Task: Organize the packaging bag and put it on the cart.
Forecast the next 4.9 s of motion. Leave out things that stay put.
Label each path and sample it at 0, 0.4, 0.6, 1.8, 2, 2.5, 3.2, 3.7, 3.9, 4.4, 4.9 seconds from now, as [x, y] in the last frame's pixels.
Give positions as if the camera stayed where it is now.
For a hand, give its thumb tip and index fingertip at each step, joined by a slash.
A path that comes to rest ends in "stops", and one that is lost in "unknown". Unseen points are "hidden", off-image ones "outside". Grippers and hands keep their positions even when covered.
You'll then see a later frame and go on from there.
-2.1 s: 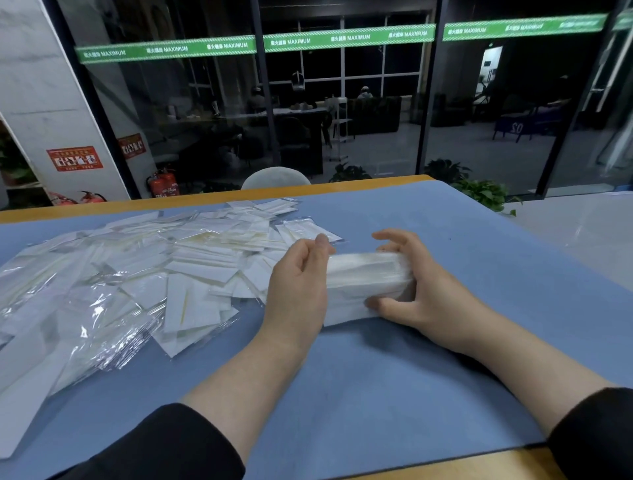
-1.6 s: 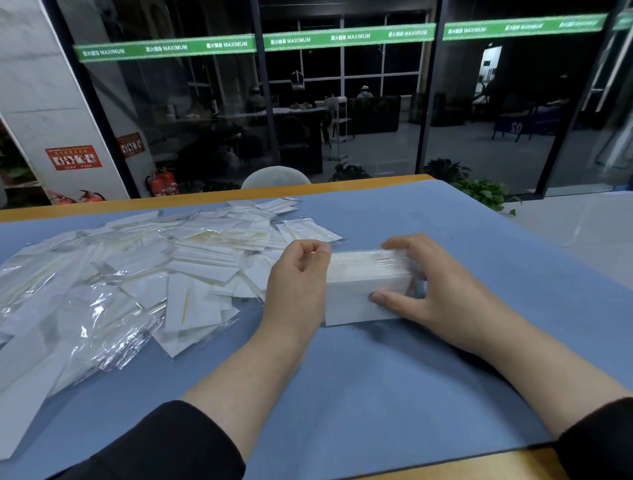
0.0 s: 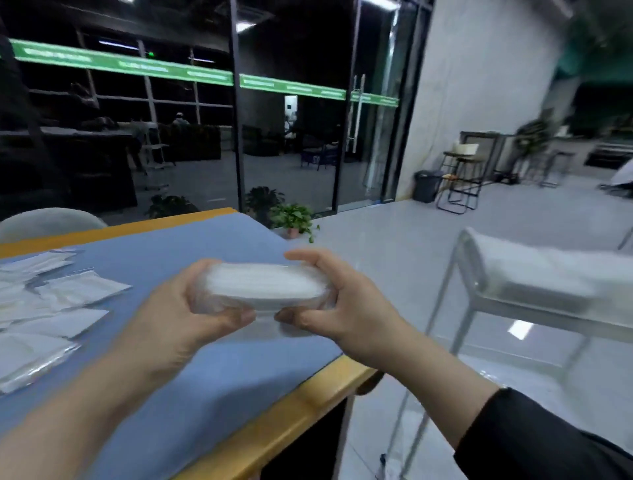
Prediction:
stack of white packets in clear wrap: [262, 294] [615, 326] outside outside outside outside hidden hidden hidden hidden hidden
left hand: [253, 318]/[243, 283] [578, 353]/[527, 297] outside/[620, 287] outside outside/[632, 286] [573, 233]/[558, 209] outside outside outside outside outside
right hand: [281, 319]/[284, 260] [596, 361]/[572, 274] outside outside outside outside/[615, 206] outside outside outside outside outside

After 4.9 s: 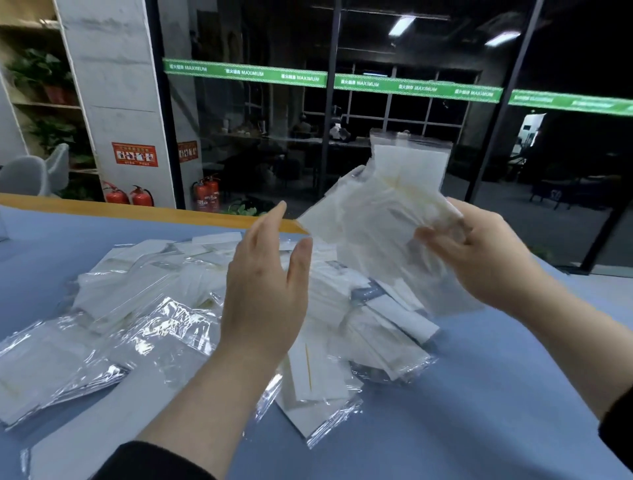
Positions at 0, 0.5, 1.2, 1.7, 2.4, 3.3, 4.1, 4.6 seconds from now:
stack of white packets in clear wrap: [391, 223] [538, 322] [560, 330] [544, 349] [528, 359] [516, 355] [522, 362] [521, 356]
left hand: [304, 236]/[283, 200] [457, 265]/[431, 245] [452, 250]/[459, 298] [458, 258]/[451, 289] [415, 278]/[403, 319] [431, 274]/[417, 284] [468, 295]/[441, 313] [469, 318]/[448, 323]
right hand: [421, 228]/[422, 239] [476, 322]/[470, 304] [489, 348]/[489, 330] [464, 366]/[464, 342] [483, 365]/[483, 327] [482, 352]/[471, 311] [464, 369]/[465, 301] [467, 363]/[466, 335]

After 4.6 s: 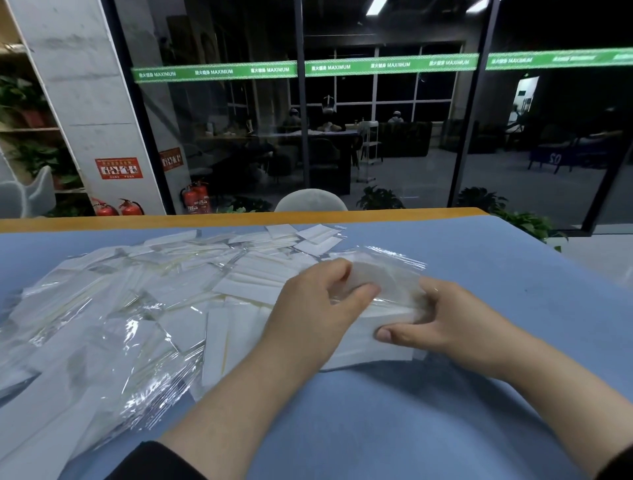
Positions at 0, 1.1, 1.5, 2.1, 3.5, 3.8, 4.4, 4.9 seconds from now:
stack of white packets in clear wrap: [376, 315] [365, 320] [378, 324] [382, 322] [479, 392] [491, 403] stops
left hand: [376, 286]/[357, 293] [302, 254]/[297, 275] [324, 249]/[323, 287] [322, 266]/[305, 298] [411, 326]/[427, 327] [437, 322]/[447, 336] [433, 330]/[447, 337] [419, 306]/[447, 341]
right hand: [377, 331]/[380, 303] [386, 328]/[378, 298] [394, 334]/[385, 300] [400, 334]/[404, 285] [489, 424]/[500, 351] [523, 355]/[502, 358] [628, 313]/[618, 332] [614, 377]/[629, 382]

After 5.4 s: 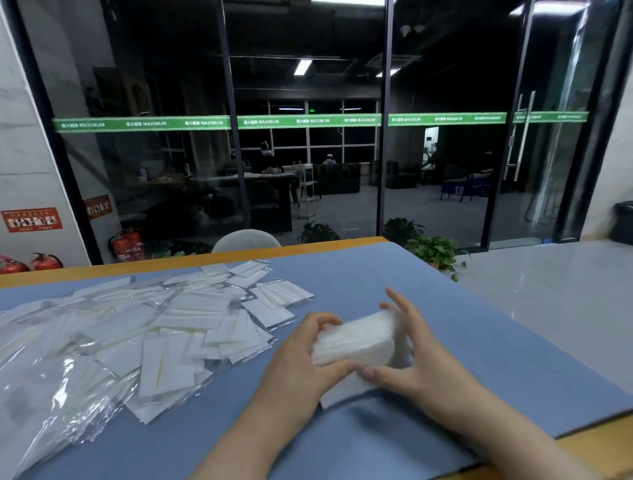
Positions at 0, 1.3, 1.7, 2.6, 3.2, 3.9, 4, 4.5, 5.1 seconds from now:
stack of white packets in clear wrap: [358, 354] [548, 360] outside outside outside outside outside outside outside
left hand: [359, 364]/[344, 324] [541, 394]/[524, 337] outside outside outside outside outside outside outside
right hand: [360, 374]/[377, 295] [572, 384]/[569, 336] outside outside outside outside outside outside outside

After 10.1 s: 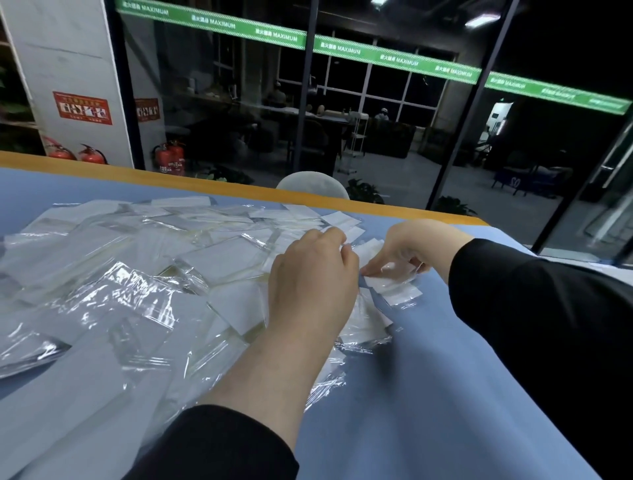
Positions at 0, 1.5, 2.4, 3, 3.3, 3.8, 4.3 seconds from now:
thin bunch of white packets: [389, 274] [404, 279] [280, 203] [260, 199] [245, 189] [352, 261] [361, 283]
handful of white packets: hidden hidden [309, 260] [297, 248] [369, 202] [367, 308] [366, 314]
left hand: [340, 240]/[341, 245] [410, 270]/[395, 223] [260, 215]/[258, 225] [246, 215]/[233, 233] [240, 203]/[237, 188] [327, 267]/[333, 268] [340, 241]/[347, 260]
right hand: [359, 271]/[397, 271] [416, 293]/[417, 273] [298, 290]/[328, 228] [321, 250]/[314, 254] [384, 217]/[384, 224] [372, 312]/[394, 242] [375, 323]/[381, 298]

